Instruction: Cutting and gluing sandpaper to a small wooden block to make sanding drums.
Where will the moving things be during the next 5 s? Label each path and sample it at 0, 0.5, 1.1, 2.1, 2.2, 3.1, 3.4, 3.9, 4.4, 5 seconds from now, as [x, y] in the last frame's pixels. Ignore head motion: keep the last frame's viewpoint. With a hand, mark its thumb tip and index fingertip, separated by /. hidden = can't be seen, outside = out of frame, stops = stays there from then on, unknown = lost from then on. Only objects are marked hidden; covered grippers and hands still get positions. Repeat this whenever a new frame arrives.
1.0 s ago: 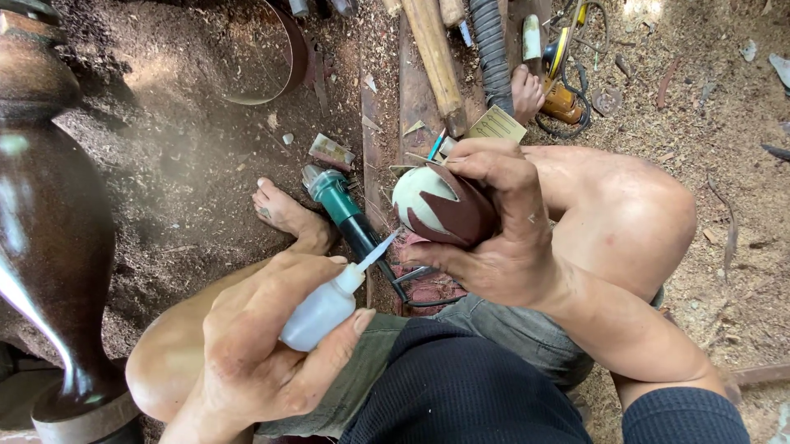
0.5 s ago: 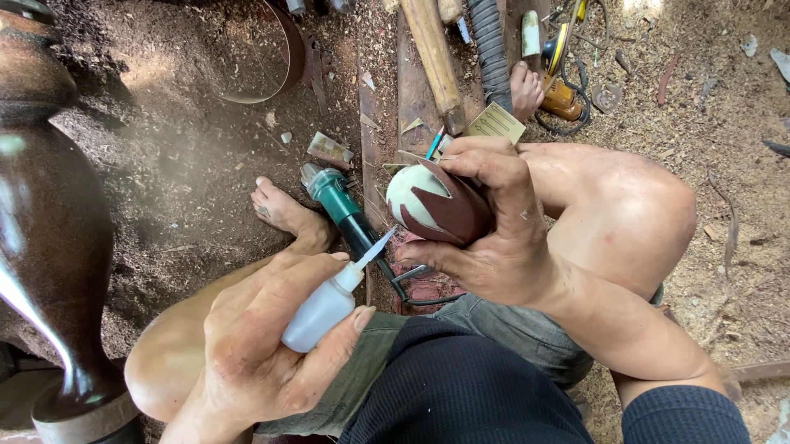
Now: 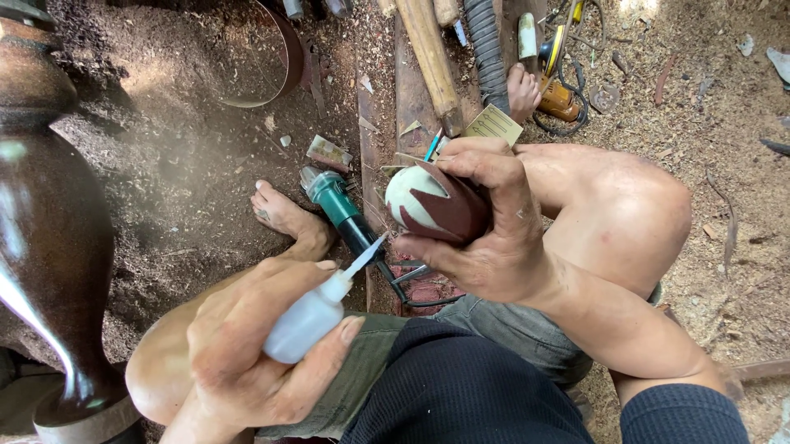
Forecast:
small plastic glue bottle: [306, 323] [301, 318] [323, 326] [327, 316] [328, 316] [312, 260] [341, 256] [337, 286] [351, 293] [327, 324]
sandpaper-wrapped sanding drum: [437, 205] [447, 213] [441, 218] [433, 206] [433, 206] [433, 209] [409, 234] [408, 279] [419, 272] [463, 209]
left hand: [353, 316]/[318, 262] [348, 315]/[312, 264] [369, 323]/[342, 271] [369, 306]/[344, 263] [370, 307]/[344, 262] [359, 267]/[338, 203] [401, 279]/[381, 209] [387, 314]/[393, 247] [395, 307]/[407, 243] [356, 329]/[354, 284]
right hand: [394, 248]/[447, 167] [410, 239]/[457, 179] [408, 244]/[446, 192] [402, 244]/[440, 188] [395, 249]/[441, 183] [450, 243]/[437, 158] [436, 299]/[410, 198] [450, 334]/[385, 227] [428, 310]/[397, 240] [444, 245]/[462, 226]

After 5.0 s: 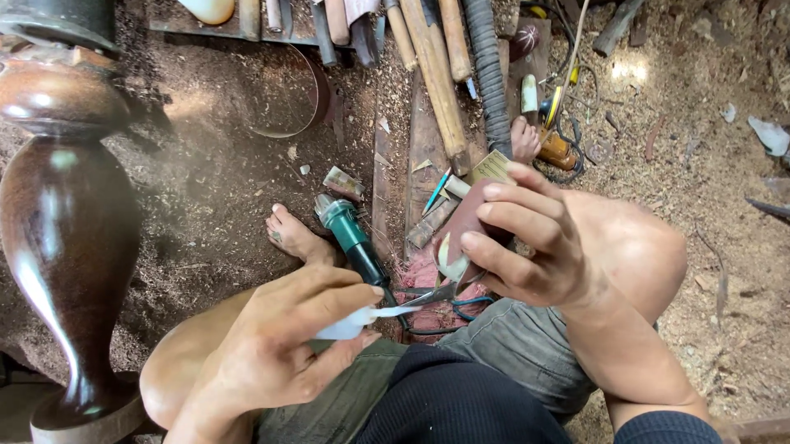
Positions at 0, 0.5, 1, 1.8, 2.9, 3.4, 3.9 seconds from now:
small plastic glue bottle: [343, 326] [363, 333] [364, 332] [333, 326] [398, 308] [401, 316] [370, 264]
sandpaper-wrapped sanding drum: [469, 232] [465, 237] [459, 238] [456, 248] [451, 269] [451, 278] [423, 257]
left hand: [368, 334]/[371, 291] [386, 336]/[395, 291] [382, 338]/[397, 288] [367, 328]/[369, 283] [456, 307]/[422, 255] [452, 300]/[425, 260] [413, 257]/[400, 251]
right hand: [450, 264]/[469, 245] [455, 257]/[453, 259] [450, 260]/[446, 257] [442, 275]/[453, 235] [470, 294]/[437, 241] [471, 299]/[438, 256] [434, 290]/[411, 227]

